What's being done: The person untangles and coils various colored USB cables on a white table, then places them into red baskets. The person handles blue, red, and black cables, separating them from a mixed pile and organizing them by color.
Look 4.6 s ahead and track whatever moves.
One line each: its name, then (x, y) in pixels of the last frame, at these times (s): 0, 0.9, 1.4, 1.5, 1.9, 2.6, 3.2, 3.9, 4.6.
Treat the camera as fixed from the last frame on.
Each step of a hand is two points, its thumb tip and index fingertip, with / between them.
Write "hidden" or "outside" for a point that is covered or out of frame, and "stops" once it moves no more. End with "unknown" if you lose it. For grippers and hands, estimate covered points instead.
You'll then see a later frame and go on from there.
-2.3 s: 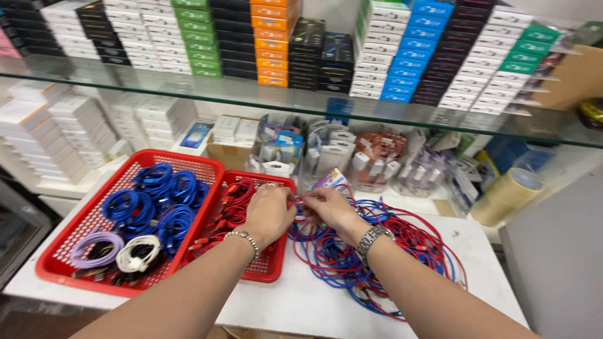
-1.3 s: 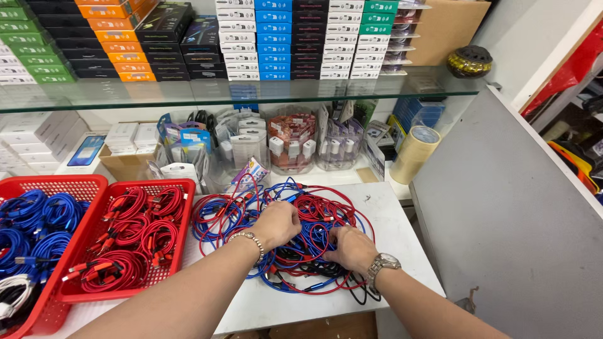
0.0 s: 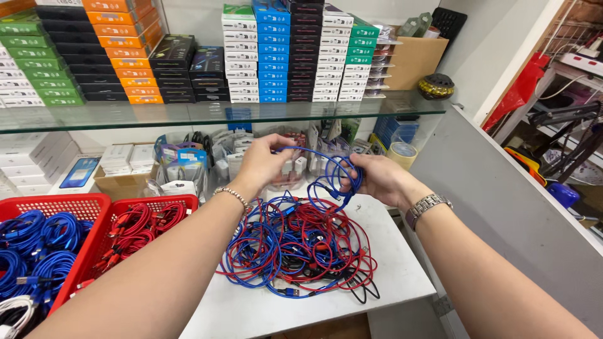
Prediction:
blue USB cable: (334, 179) (231, 152) (307, 160) (331, 160) (356, 206) (300, 216) (331, 205) (327, 182) (314, 194)
left hand: (292, 152)/(291, 145) (222, 157)/(234, 159) (264, 178)/(281, 186) (271, 195)/(288, 211) (342, 162)/(342, 170) (273, 146)/(281, 155) (307, 180)/(301, 184) (274, 147)/(285, 149) (315, 183)/(315, 188)
right hand: (350, 155)/(343, 166) (309, 200)/(314, 202) (343, 135)/(332, 140) (377, 120)/(364, 126) (359, 162)/(349, 178) (308, 211)/(297, 210) (326, 180)/(319, 197) (370, 201)/(363, 216) (364, 151)/(353, 145)

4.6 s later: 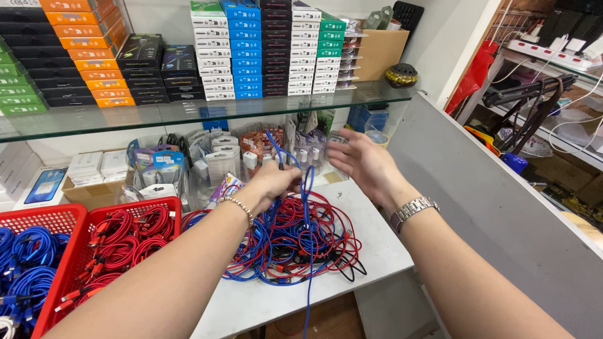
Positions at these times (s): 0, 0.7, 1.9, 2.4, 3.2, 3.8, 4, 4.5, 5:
blue USB cable: (300, 184) (291, 173) (263, 170) (238, 157) (250, 191) (303, 119) (284, 154) (296, 164) (276, 166)
left hand: (300, 173)/(300, 178) (293, 169)/(282, 184) (208, 145)/(215, 149) (198, 138)/(201, 136) (290, 169)/(285, 183) (248, 130)/(261, 137) (269, 101)/(282, 106) (286, 154)/(289, 179) (287, 149)/(283, 159)
right hand: (345, 138)/(333, 134) (337, 157)/(331, 171) (373, 219)/(369, 227) (323, 206)/(323, 221) (318, 198)/(315, 176) (365, 140)/(357, 140) (290, 207)/(283, 219) (358, 130)/(356, 140) (283, 203)/(269, 218)

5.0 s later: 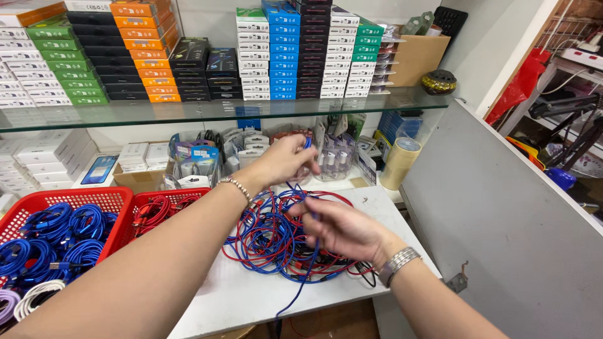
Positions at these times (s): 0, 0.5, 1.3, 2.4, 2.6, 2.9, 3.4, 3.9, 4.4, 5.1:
blue USB cable: (306, 165) (352, 163) (343, 174) (341, 145) (341, 137) (306, 197) (325, 166) (319, 175) (336, 188) (281, 186)
left hand: (318, 149)/(313, 158) (336, 125)/(345, 134) (336, 144)/(349, 156) (329, 113)/(338, 127) (342, 111)/(351, 122) (326, 190)/(312, 207) (320, 136)/(322, 147) (316, 164)/(321, 171) (335, 171)/(337, 189) (267, 186)/(259, 177)
right hand: (311, 200)/(297, 214) (353, 186)/(345, 191) (369, 173)/(364, 180) (365, 175)/(357, 183) (325, 192)/(314, 201) (338, 202)/(330, 213) (334, 194)/(326, 196) (312, 202)/(305, 193) (329, 184)/(324, 183) (286, 184)/(283, 185)

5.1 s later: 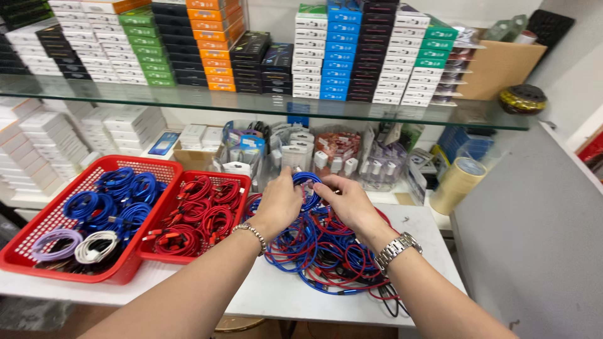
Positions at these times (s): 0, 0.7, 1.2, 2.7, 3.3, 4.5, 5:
blue USB cable: (305, 190) (138, 190) (125, 201) (138, 212) stops
red USB cable: hidden hidden hidden (337, 175) (330, 148) (307, 173) (311, 155)
left hand: (299, 185)/(294, 175) (131, 194)/(131, 191) (126, 207)/(120, 208) (331, 147)/(339, 154) (269, 124)/(281, 133) (307, 159)/(306, 163) (275, 135)/(278, 143)
right hand: (317, 188)/(314, 188) (164, 186)/(164, 180) (146, 198)/(146, 189) (353, 170)/(350, 173) (391, 173)/(385, 182) (330, 194)/(325, 207) (393, 201)/(391, 206)

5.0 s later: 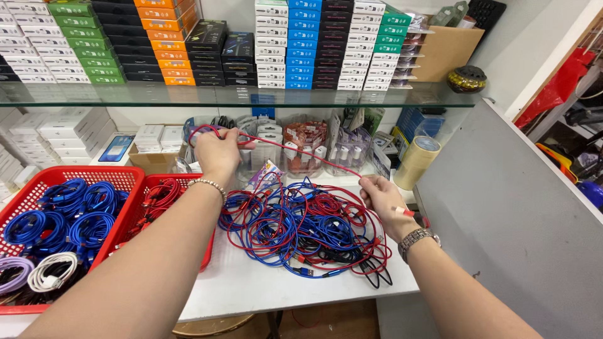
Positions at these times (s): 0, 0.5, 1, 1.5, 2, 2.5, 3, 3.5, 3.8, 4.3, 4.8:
red USB cable: (278, 146) (298, 153) (310, 151) (296, 170) (299, 153) (263, 143) (248, 175) (280, 177) (298, 168) (281, 183) (267, 147)
left hand: (238, 128)/(242, 137) (276, 148)/(279, 154) (294, 148)/(302, 153) (279, 146)/(290, 157) (285, 149)/(283, 173) (242, 102)/(254, 102) (240, 138)/(251, 140) (258, 171)/(263, 179) (281, 136)/(289, 145) (274, 181)/(270, 189) (264, 115)/(274, 117)
right hand: (362, 182)/(360, 187) (352, 189)/(361, 188) (364, 182)/(363, 173) (326, 190)/(327, 201) (320, 153)/(316, 164) (313, 187)/(314, 187) (292, 207)/(289, 211) (310, 174)/(307, 184) (320, 167)/(317, 174) (310, 185)/(308, 188) (291, 206)/(284, 212)

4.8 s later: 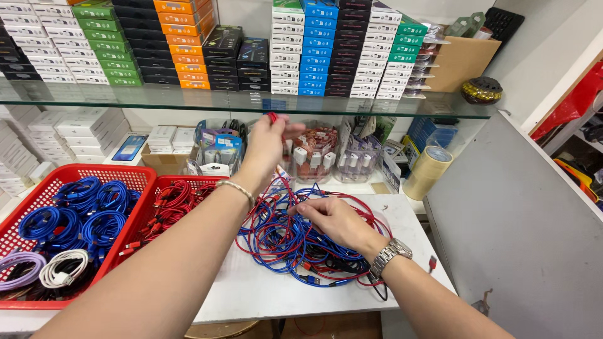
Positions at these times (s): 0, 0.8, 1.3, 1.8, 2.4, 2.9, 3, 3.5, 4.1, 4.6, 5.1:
red USB cable: (281, 151) (291, 159) (295, 165) (275, 174) (289, 172) (300, 189) (302, 194) (322, 197) (325, 186) (314, 193) (240, 197)
left hand: (280, 119)/(289, 121) (290, 135)/(298, 137) (280, 137)/(273, 153) (282, 175)/(280, 179) (289, 148)/(299, 153) (305, 162)/(311, 192) (313, 164)/(316, 194) (314, 195)/(319, 192) (317, 190)/(311, 189) (303, 191)/(310, 184) (232, 193)/(232, 188)
right hand: (302, 210)/(295, 216) (305, 212)/(299, 209) (346, 184)/(341, 188) (295, 214)/(290, 211) (292, 215)/(291, 214) (318, 178)/(316, 181) (323, 181)/(319, 181) (345, 191)/(344, 186) (333, 188)/(337, 180) (336, 183)/(326, 193) (256, 184)/(253, 178)

